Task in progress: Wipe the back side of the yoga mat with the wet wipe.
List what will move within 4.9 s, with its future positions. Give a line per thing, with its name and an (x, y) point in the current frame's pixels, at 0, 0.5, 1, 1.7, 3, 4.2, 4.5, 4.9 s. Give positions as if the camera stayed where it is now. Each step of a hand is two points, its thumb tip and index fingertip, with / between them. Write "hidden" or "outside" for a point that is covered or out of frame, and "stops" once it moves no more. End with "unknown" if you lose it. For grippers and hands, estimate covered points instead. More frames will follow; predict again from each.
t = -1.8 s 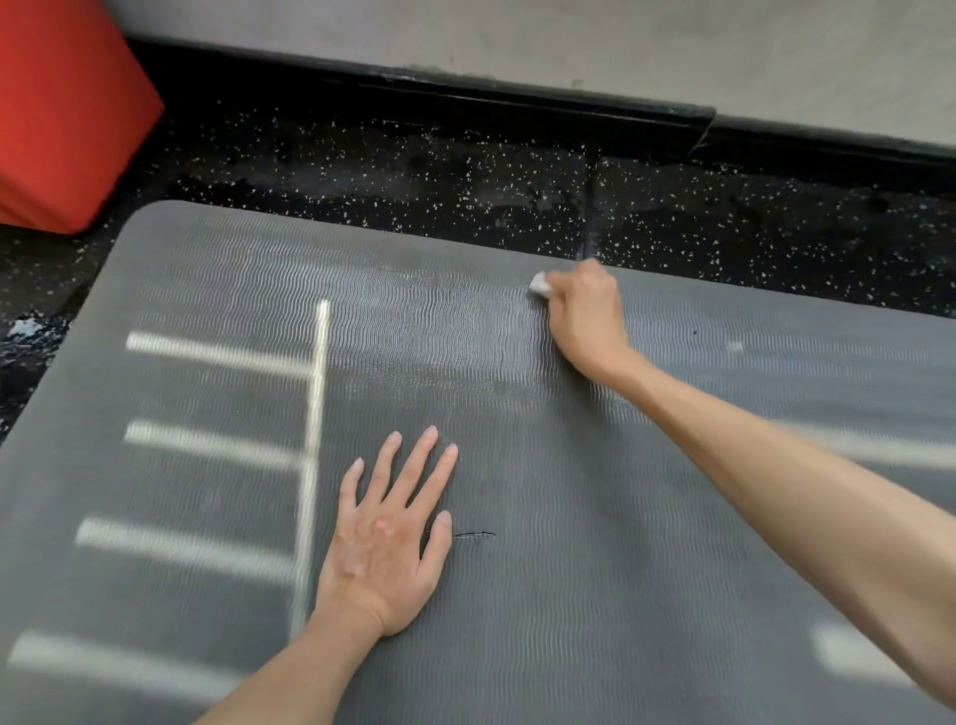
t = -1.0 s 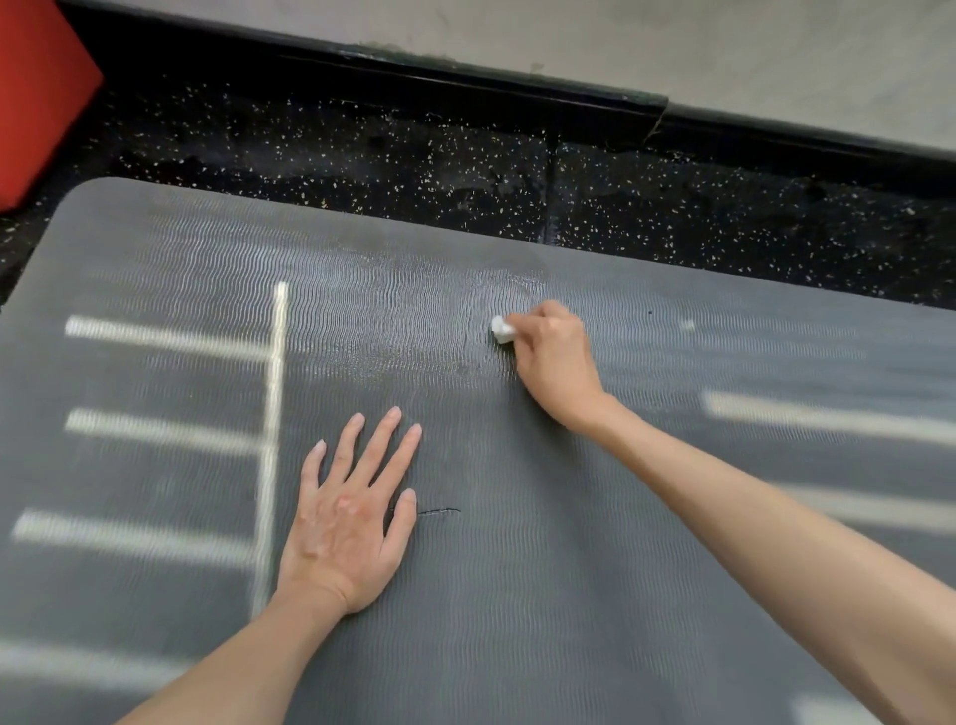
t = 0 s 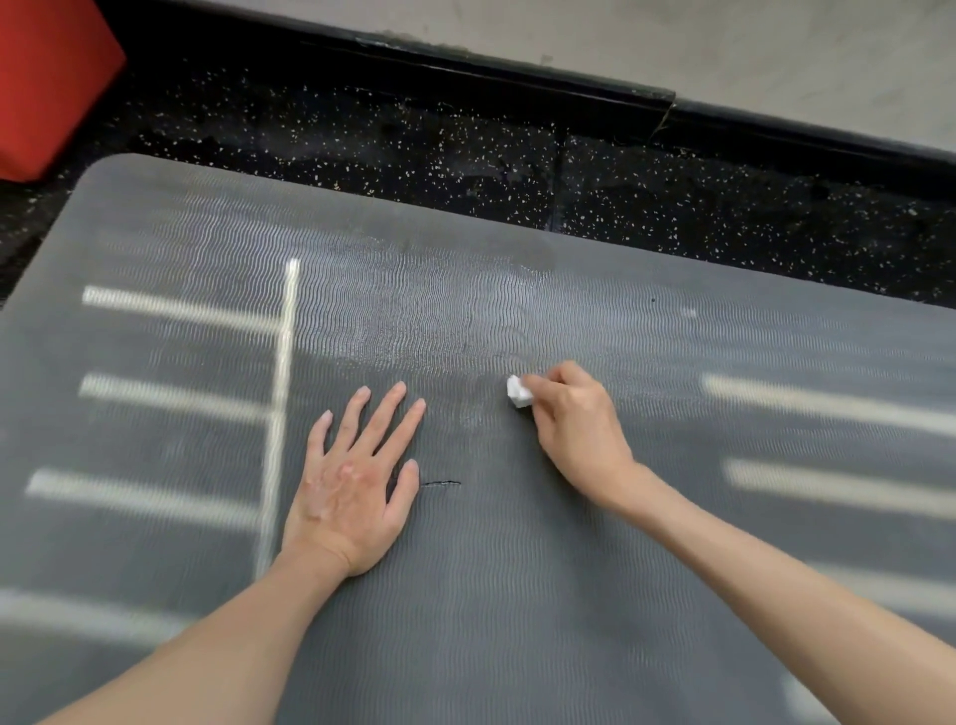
small white wet wipe: (518, 392) (475, 530) (493, 521) outside outside (533, 570) (530, 539) (542, 436)
left hand: (408, 463)/(412, 405) (410, 463)/(410, 401) (410, 578)/(394, 503) (406, 638)/(388, 556) (412, 658)/(392, 562) (448, 593)/(427, 512) (477, 481)/(467, 417) (486, 393)/(478, 338)
right hand: (538, 390)/(532, 396) (502, 538)/(503, 544) (523, 535)/(514, 538) outside outside (557, 572)/(544, 565) (556, 538)/(539, 537) (569, 431)/(559, 436)

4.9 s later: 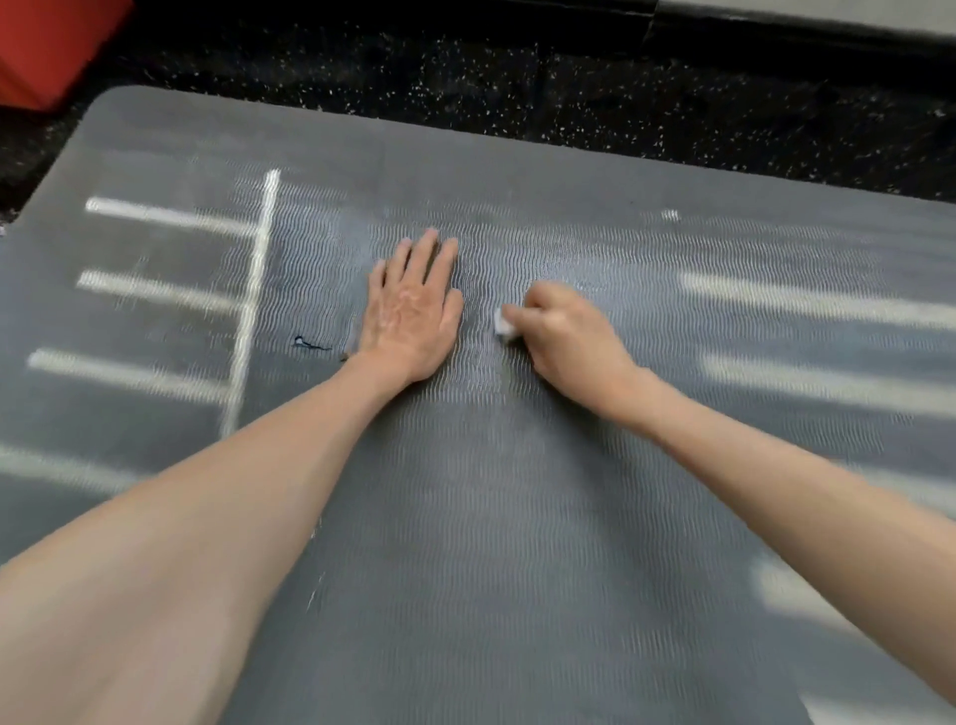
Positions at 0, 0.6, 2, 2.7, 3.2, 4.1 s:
small white wet wipe: (503, 323) (506, 271) (552, 181) (556, 230) (563, 206) (556, 326)
left hand: (452, 289)/(446, 237) (456, 291)/(444, 251) stops
right hand: (529, 314)/(522, 326) (525, 257)/(519, 274) (573, 186)/(555, 192) (579, 233)/(561, 235) (579, 201)/(568, 205) (574, 310)/(553, 319)

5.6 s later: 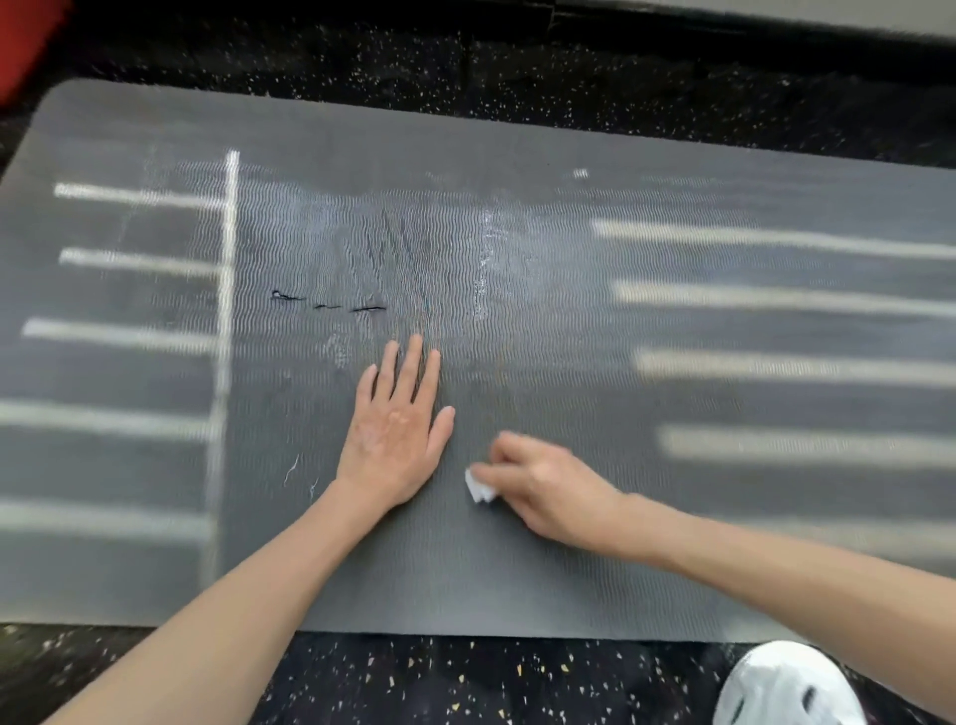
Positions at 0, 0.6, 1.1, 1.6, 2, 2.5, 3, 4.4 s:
small white wet wipe: (480, 486) (501, 636) (529, 535) (531, 619) (516, 471) (515, 471) (519, 396) (510, 283)
left hand: (444, 409)/(426, 363) (447, 406)/(429, 353) (446, 406)/(427, 354) (443, 409)/(423, 359) (446, 407)/(424, 357) (446, 408)/(427, 359) (447, 406)/(427, 359) (483, 231)/(476, 194)
right hand: (494, 472)/(483, 479) (521, 626)/(506, 635) (545, 527)/(534, 528) (550, 602)/(530, 611) (540, 465)/(524, 469) (533, 464)/(518, 467) (537, 388)/(527, 393) (528, 277)/(526, 287)

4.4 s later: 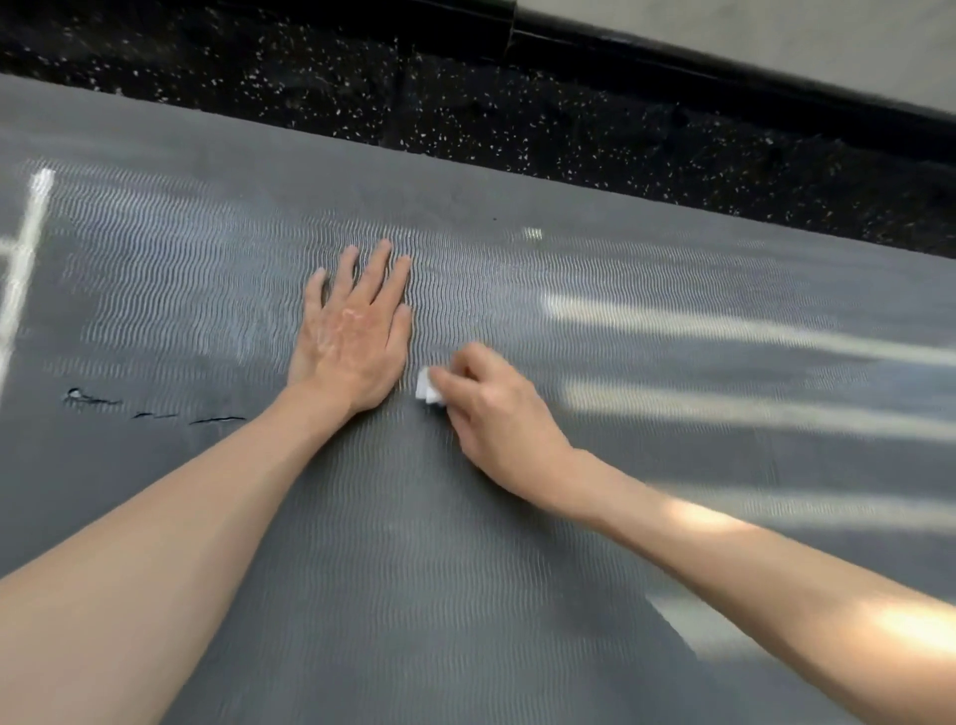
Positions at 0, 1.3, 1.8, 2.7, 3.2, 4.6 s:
small white wet wipe: (429, 386) (479, 174) (523, 178) (495, 258) (487, 285) (475, 541)
right hand: (452, 381)/(451, 389) (494, 181)/(482, 190) (544, 174)/(528, 181) (509, 254)/(496, 260) (503, 277)/(491, 289) (500, 545)/(477, 553)

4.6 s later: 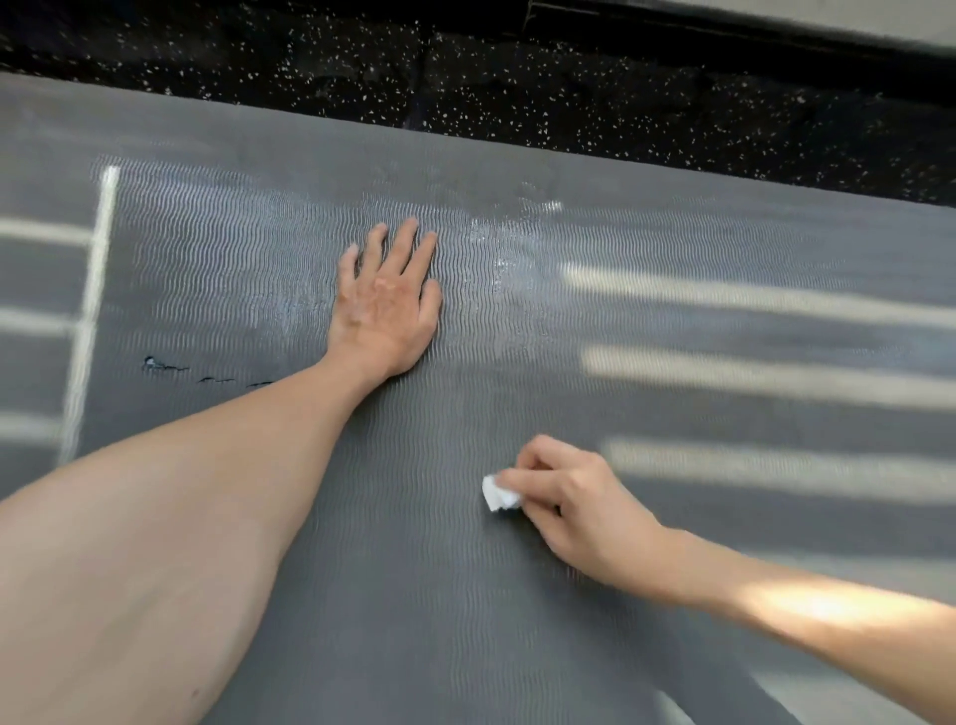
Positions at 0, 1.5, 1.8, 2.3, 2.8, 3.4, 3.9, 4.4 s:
small white wet wipe: (499, 493) (492, 709) outside outside outside (542, 656) (540, 643) (540, 487)
left hand: (429, 281)/(424, 233) (437, 497)/(433, 428) (434, 498)/(430, 429) (464, 636)/(448, 552) (468, 637)/(451, 550) (467, 638)/(451, 551) (475, 540)/(463, 475) (498, 334)/(490, 273)
right hand: (523, 497)/(501, 503) (516, 708)/(489, 712) outside outside outside (570, 660)/(556, 650) (566, 642)/(548, 642) (564, 487)/(551, 492)

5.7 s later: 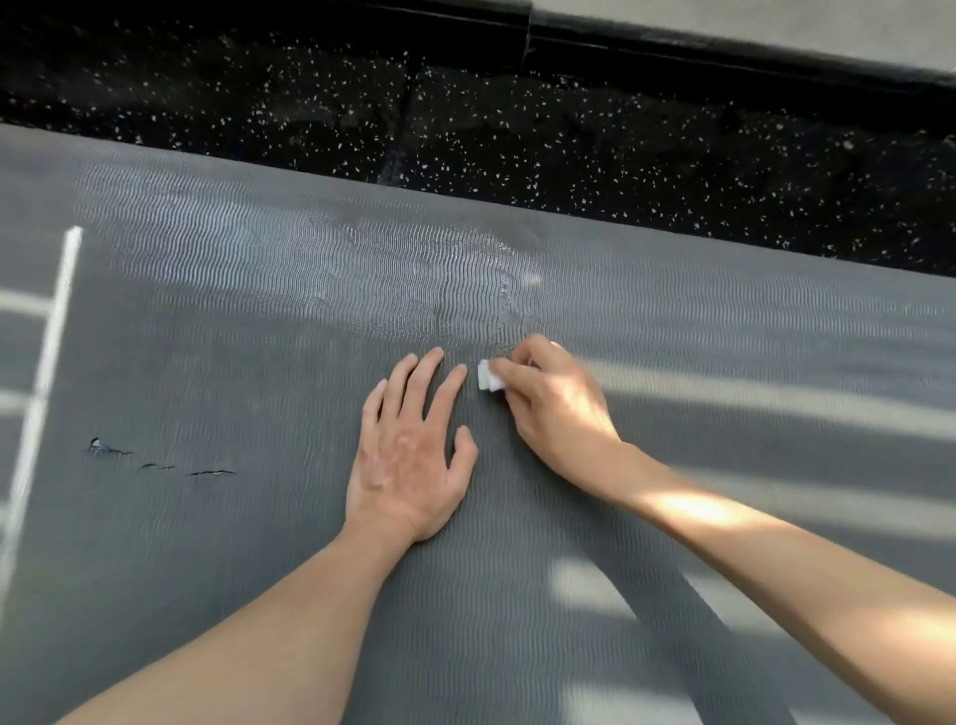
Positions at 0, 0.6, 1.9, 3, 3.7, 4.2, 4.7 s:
small white wet wipe: (488, 375) (511, 241) (540, 257) (535, 322) (542, 349) (524, 498) (535, 445)
right hand: (510, 384)/(504, 387) (526, 241)/(521, 248) (543, 271)/(555, 267) (541, 315)/(544, 314) (548, 348)/(549, 345) (532, 505)/(523, 488) (538, 451)/(547, 450)

